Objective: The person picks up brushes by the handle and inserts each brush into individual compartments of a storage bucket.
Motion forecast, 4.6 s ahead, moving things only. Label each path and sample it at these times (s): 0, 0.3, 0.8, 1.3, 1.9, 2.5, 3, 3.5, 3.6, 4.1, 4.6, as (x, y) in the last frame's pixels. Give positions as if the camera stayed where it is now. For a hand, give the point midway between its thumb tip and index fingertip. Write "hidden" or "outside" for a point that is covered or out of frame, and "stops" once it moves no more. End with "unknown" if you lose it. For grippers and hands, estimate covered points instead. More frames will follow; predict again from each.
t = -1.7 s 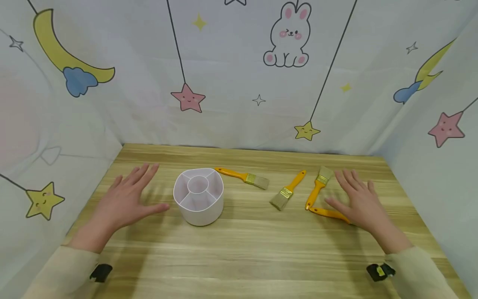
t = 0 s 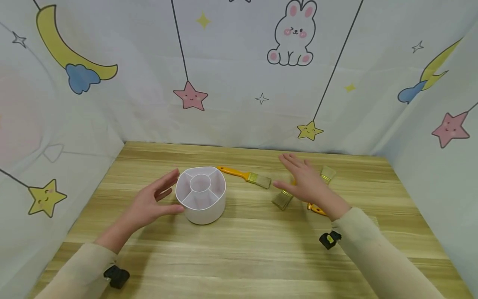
right hand: (272, 169) (262, 169) (247, 172) (235, 172) (234, 175) (238, 176) (242, 178) (248, 181) (248, 180) (246, 182) (248, 186)

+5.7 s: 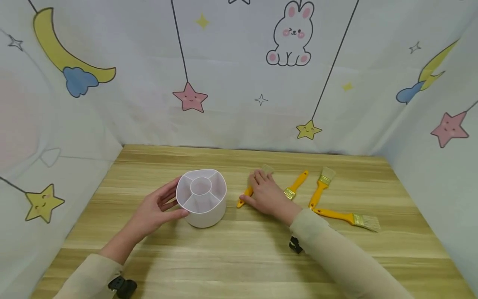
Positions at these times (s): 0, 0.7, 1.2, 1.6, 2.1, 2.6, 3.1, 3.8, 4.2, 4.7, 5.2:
paintbrush with orange handle: (252, 187) (257, 186) (258, 183) (259, 182) (255, 181) (255, 179) (254, 179) (256, 178) (257, 177) (246, 161) (226, 149)
right hand: (241, 185) (248, 185) (254, 181) (255, 182) (251, 182) (253, 182) (254, 185) (253, 180) (252, 176) (242, 162) (223, 151)

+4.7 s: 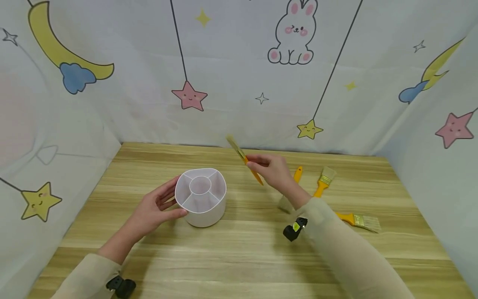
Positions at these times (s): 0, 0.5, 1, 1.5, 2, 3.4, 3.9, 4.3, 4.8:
paintbrush with orange handle: (246, 160) (226, 149) (216, 154) (216, 165) (213, 170) (212, 177) (216, 181) (213, 177) (213, 177)
right hand: (242, 161) (223, 150) (213, 156) (213, 167) (212, 173) (212, 180) (217, 172) (241, 167) (268, 172)

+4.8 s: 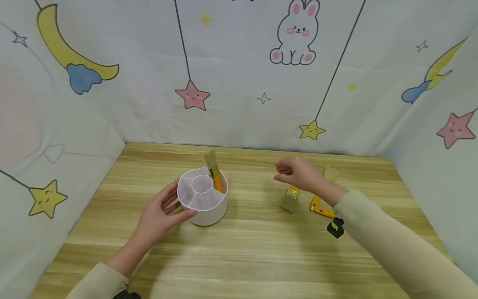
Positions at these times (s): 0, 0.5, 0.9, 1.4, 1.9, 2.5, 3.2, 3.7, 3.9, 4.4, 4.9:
paintbrush with orange handle: (294, 189) (294, 189) (294, 189) (294, 189) (294, 189) (294, 187) (289, 189) (289, 186) (286, 182) (279, 167) (270, 158)
right hand: (270, 172) (281, 175) (287, 176) (289, 177) (288, 178) (287, 183) (286, 187) (285, 186) (285, 182) (278, 168) (266, 161)

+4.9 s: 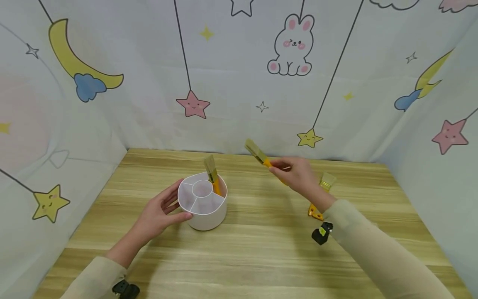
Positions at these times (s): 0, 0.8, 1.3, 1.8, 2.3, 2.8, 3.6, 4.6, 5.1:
paintbrush with orange handle: (268, 164) (227, 157) (207, 156) (202, 167) (196, 178) (191, 183) (189, 186) (196, 188) (199, 191)
right hand: (265, 167) (223, 162) (203, 161) (199, 171) (194, 182) (190, 187) (188, 190) (194, 187) (219, 182)

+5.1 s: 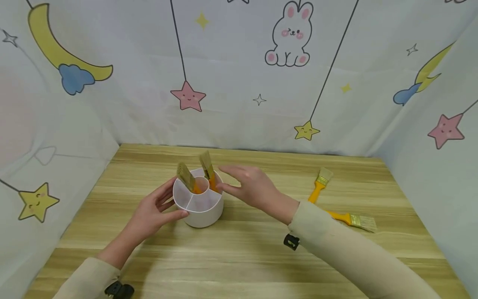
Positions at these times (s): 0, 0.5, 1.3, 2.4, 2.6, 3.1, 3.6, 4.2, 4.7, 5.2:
paintbrush with orange handle: (319, 188) (319, 188) (319, 188) (315, 185) (314, 186) (303, 184) (286, 184) (282, 184) (278, 185) (272, 184)
right hand: (215, 178) (256, 170) (294, 172) (308, 182) (307, 183) (299, 184) (285, 186) (284, 184) (282, 187) (276, 185)

